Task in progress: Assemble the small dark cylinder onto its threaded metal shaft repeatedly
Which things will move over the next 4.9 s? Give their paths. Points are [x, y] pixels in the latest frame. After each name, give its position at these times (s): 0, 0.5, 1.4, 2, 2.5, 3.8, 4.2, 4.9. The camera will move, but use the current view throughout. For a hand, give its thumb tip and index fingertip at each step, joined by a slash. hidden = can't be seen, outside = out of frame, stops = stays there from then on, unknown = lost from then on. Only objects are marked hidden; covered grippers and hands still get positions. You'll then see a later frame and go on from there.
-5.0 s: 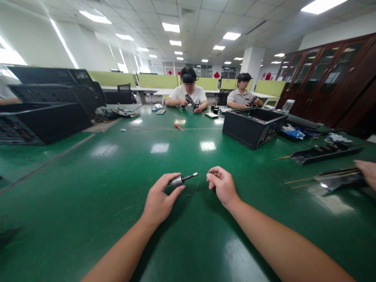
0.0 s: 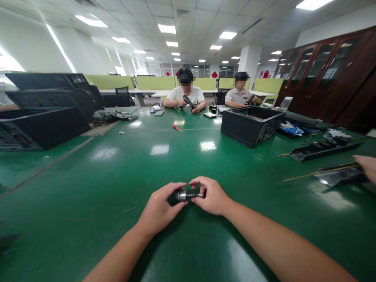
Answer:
right hand: [194, 201]/[189, 187] [191, 200]/[190, 195] [190, 199]/[190, 198] [191, 199]/[190, 198] [191, 198]/[191, 197] [192, 197]/[192, 196] stops

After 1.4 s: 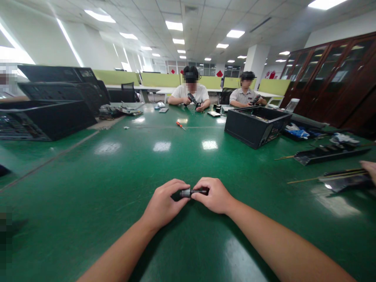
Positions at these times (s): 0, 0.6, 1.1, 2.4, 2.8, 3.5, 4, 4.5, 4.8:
metal shaft with cylindrical head: [187, 193] [187, 193] [186, 192] [185, 191] [185, 191] [183, 189] [182, 188] stops
left hand: [187, 196]/[191, 190] [187, 195]/[190, 189] [187, 196]/[189, 189] [185, 194]/[188, 188] [185, 194]/[187, 187] [184, 192]/[186, 186] [183, 192]/[184, 185] [181, 190]/[183, 183] [180, 190]/[182, 183]
right hand: [192, 196]/[193, 195] [193, 195]/[192, 194] [194, 195]/[193, 194] [194, 194]/[194, 193] [195, 194]/[195, 193] [196, 192]/[196, 191] stops

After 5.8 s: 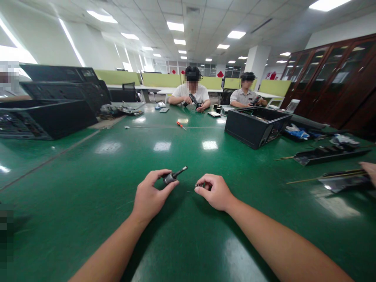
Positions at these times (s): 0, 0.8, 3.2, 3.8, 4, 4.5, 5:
metal shaft with cylindrical head: hidden hidden hidden hidden hidden [176, 185] [182, 192]
small dark coil cylinder: hidden hidden hidden hidden hidden [176, 182] [187, 191]
right hand: [196, 189]/[196, 188] [201, 176]/[201, 177] [192, 207]/[181, 199] [192, 207]/[182, 199] [191, 208]/[182, 200] [194, 195]/[191, 181] [195, 200]/[190, 185]

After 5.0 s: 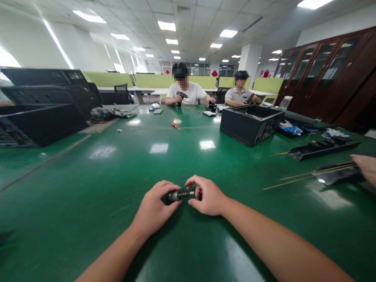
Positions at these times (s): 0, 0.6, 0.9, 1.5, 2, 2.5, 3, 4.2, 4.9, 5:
small dark coil cylinder: [183, 194] [190, 195] [191, 195] [191, 195] [191, 195] [191, 195] [192, 195] [192, 190] stops
right hand: [191, 203]/[186, 188] [190, 201]/[187, 195] [188, 201]/[187, 197] [188, 201]/[188, 199] [188, 200]/[188, 198] [188, 200]/[188, 198] [188, 200]/[188, 198] [190, 195]/[189, 194] stops

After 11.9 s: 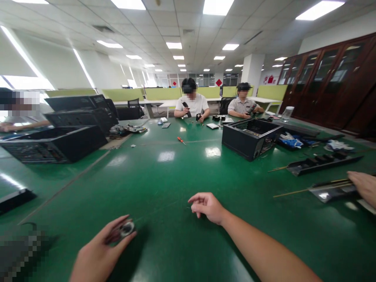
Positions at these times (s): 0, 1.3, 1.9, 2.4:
metal shaft with cylindrical head: [126, 229] [191, 200] stops
left hand: [145, 225]/[140, 215] [191, 202]/[191, 196] stops
right hand: [191, 209]/[189, 205] [195, 202]/[193, 199] stops

